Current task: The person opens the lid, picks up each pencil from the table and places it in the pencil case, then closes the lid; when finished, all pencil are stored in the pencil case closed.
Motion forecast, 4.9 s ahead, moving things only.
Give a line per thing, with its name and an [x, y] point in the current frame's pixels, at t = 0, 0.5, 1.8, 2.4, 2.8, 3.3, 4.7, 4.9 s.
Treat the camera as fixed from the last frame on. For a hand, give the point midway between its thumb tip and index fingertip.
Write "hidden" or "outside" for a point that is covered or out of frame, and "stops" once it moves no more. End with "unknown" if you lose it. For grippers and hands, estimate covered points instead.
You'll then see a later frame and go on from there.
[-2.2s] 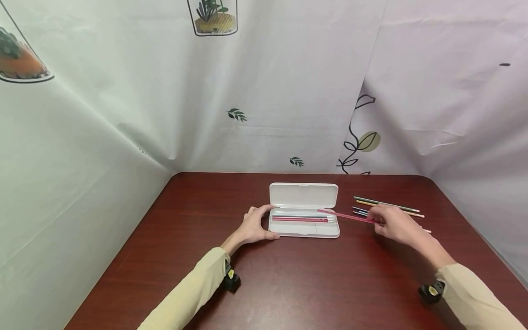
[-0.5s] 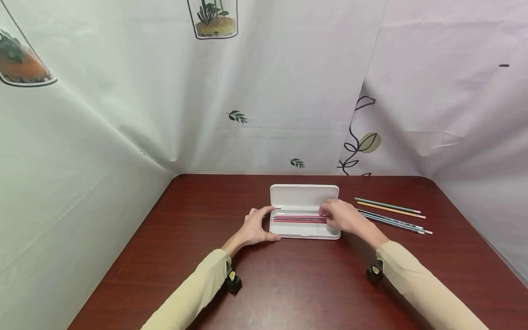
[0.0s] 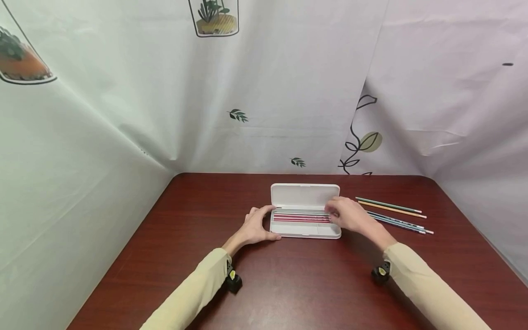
blue patterned pencil: [389, 223] [389, 223] [388, 223] [385, 221] [370, 218] [348, 217] [305, 217] [303, 217]
right hand: [329, 217] [381, 221] [411, 234] [406, 233] [394, 229] [371, 225] [326, 222] [324, 223]

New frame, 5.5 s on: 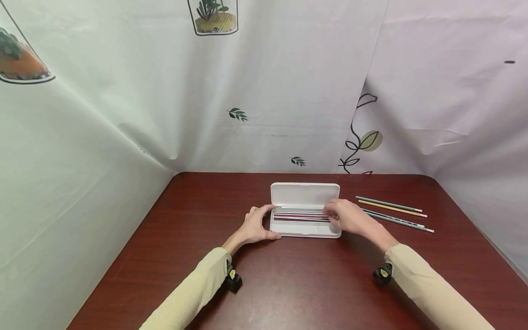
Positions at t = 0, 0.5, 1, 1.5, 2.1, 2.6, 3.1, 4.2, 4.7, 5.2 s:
light teal pencil: [397, 221] [397, 221] [397, 221] [395, 221] [395, 222] [393, 222] [384, 220] [345, 216] [318, 214] [306, 213]
right hand: [327, 219] [373, 218] [407, 227] [411, 228] [410, 230] [408, 230] [399, 229] [365, 223] [344, 221] [327, 219]

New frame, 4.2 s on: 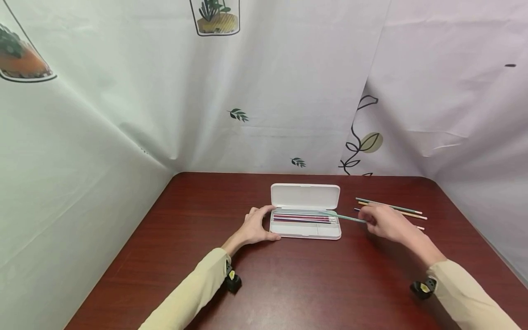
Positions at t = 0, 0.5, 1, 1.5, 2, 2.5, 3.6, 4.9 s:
light teal pencil: [346, 217] [319, 216] [306, 214] stops
blue patterned pencil: [419, 227] [419, 227] [419, 227] [419, 227] [419, 227] [419, 227] [388, 219] [380, 216]
right hand: [365, 224] [345, 223] [327, 220] [318, 219] [316, 220] [341, 212] [404, 226] [399, 227]

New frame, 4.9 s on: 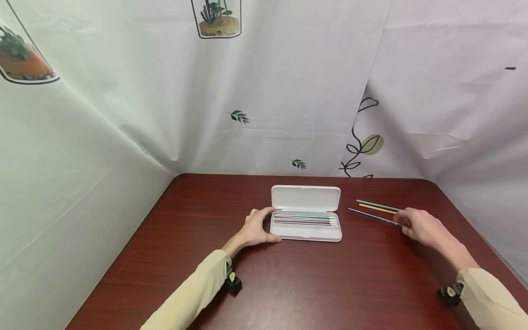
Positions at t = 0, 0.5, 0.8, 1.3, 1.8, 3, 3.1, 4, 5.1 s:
blue patterned pencil: [381, 218] [368, 219] [357, 220] [333, 220] [310, 218] [304, 220] stops
right hand: [400, 229] [389, 228] [378, 227] [353, 225] [331, 222] [336, 215] [347, 212] [412, 220] [415, 221]

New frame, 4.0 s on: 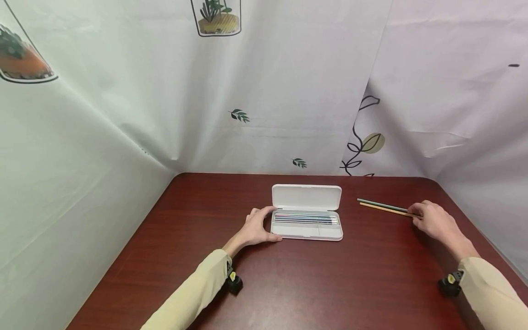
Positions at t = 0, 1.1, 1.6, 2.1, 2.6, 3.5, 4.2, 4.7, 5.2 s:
yellow pencil: [394, 211] [394, 211] [393, 213] [384, 215] [368, 217] [320, 214] [305, 215] stops
right hand: [414, 219] [417, 221] [417, 223] [409, 226] [392, 226] [342, 221] [325, 220] [325, 219] [376, 210]

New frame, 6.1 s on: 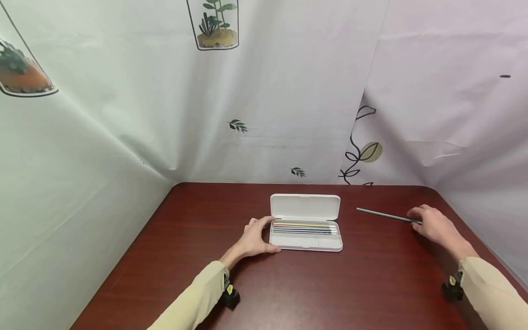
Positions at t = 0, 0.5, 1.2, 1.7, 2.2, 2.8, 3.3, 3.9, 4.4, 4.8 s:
dark green pencil: [390, 216] [389, 216] [387, 214] [388, 214] [386, 217] [377, 221] [362, 222] [344, 221] [324, 220] [312, 220]
right hand: [413, 224] [413, 223] [412, 224] [414, 225] [414, 228] [407, 232] [392, 232] [371, 230] [350, 227] [340, 227]

